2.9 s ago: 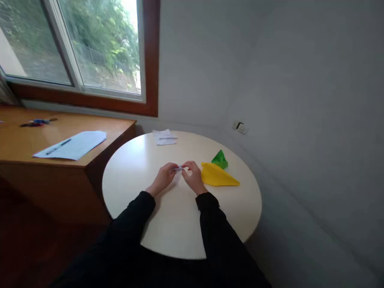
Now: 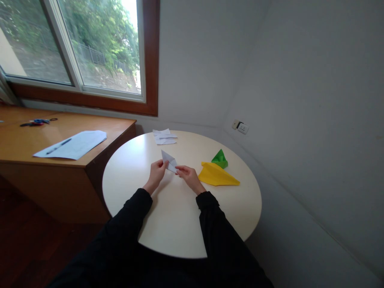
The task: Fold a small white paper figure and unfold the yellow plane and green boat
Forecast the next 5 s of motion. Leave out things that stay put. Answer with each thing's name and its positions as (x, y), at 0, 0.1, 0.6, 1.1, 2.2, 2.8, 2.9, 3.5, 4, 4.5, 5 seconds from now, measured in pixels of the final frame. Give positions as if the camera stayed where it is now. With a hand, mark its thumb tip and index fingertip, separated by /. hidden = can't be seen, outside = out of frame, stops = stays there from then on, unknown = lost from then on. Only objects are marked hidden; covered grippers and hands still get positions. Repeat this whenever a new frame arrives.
small white folded paper figure: (170, 162) (170, 163) (170, 167) (174, 162) (174, 165) (174, 165) (174, 164) (174, 164) (174, 166) (177, 166) (182, 163)
left hand: (169, 161)/(169, 165) (169, 161)/(169, 162) (166, 162)/(166, 161) (174, 163)/(173, 158) (177, 167)/(175, 169) (176, 166)/(175, 169) (176, 166)/(175, 169) (176, 167)/(175, 170) (176, 169)/(175, 170) (172, 161)/(173, 156) (177, 164)/(178, 157)
right hand: (176, 171)/(174, 168) (176, 171)/(174, 169) (178, 170)/(179, 169) (179, 169)/(176, 166) (180, 168)/(178, 170) (179, 168)/(178, 168) (179, 168)/(178, 169) (178, 169)/(178, 167) (178, 171)/(177, 168) (182, 167)/(182, 166) (183, 166)/(182, 165)

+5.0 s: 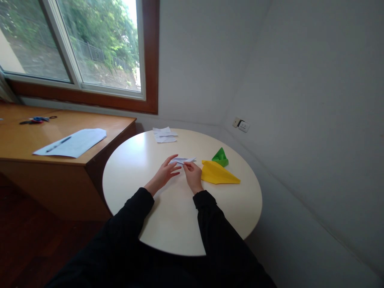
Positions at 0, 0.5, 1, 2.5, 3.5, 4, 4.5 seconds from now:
small white folded paper figure: (182, 162) (180, 161) (178, 162) (177, 170) (176, 168) (176, 167) (173, 165)
left hand: (177, 162)/(179, 155) (179, 164)/(179, 162) (179, 165)/(178, 166) (176, 163)/(171, 169) (179, 165)/(178, 166) stops

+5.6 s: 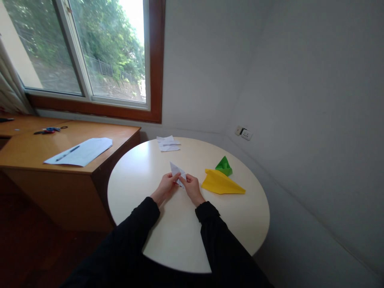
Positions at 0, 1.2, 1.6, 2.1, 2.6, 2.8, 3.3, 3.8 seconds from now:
left hand: (182, 173)/(181, 176) (182, 173)/(180, 177) (183, 174)/(179, 176) (181, 173)/(174, 172) (182, 174)/(181, 180) (181, 173)/(181, 178) (178, 173)/(179, 177) (179, 173)/(180, 174)
right hand: (179, 176)/(182, 182) (180, 174)/(179, 183) (177, 178)/(176, 180) (179, 176)/(178, 179) (184, 179)/(179, 176) (186, 180)/(179, 173) (185, 179)/(178, 172) (182, 177)/(180, 177)

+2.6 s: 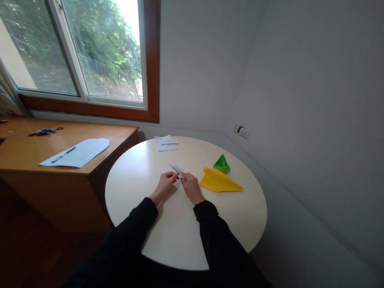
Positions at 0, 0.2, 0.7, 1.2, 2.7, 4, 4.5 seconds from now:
right hand: (183, 178)/(177, 175) (185, 179)/(177, 172) (183, 178)/(177, 172) (180, 176)/(178, 176) (183, 174)/(184, 167) (181, 175)/(183, 176) (183, 176)/(182, 179)

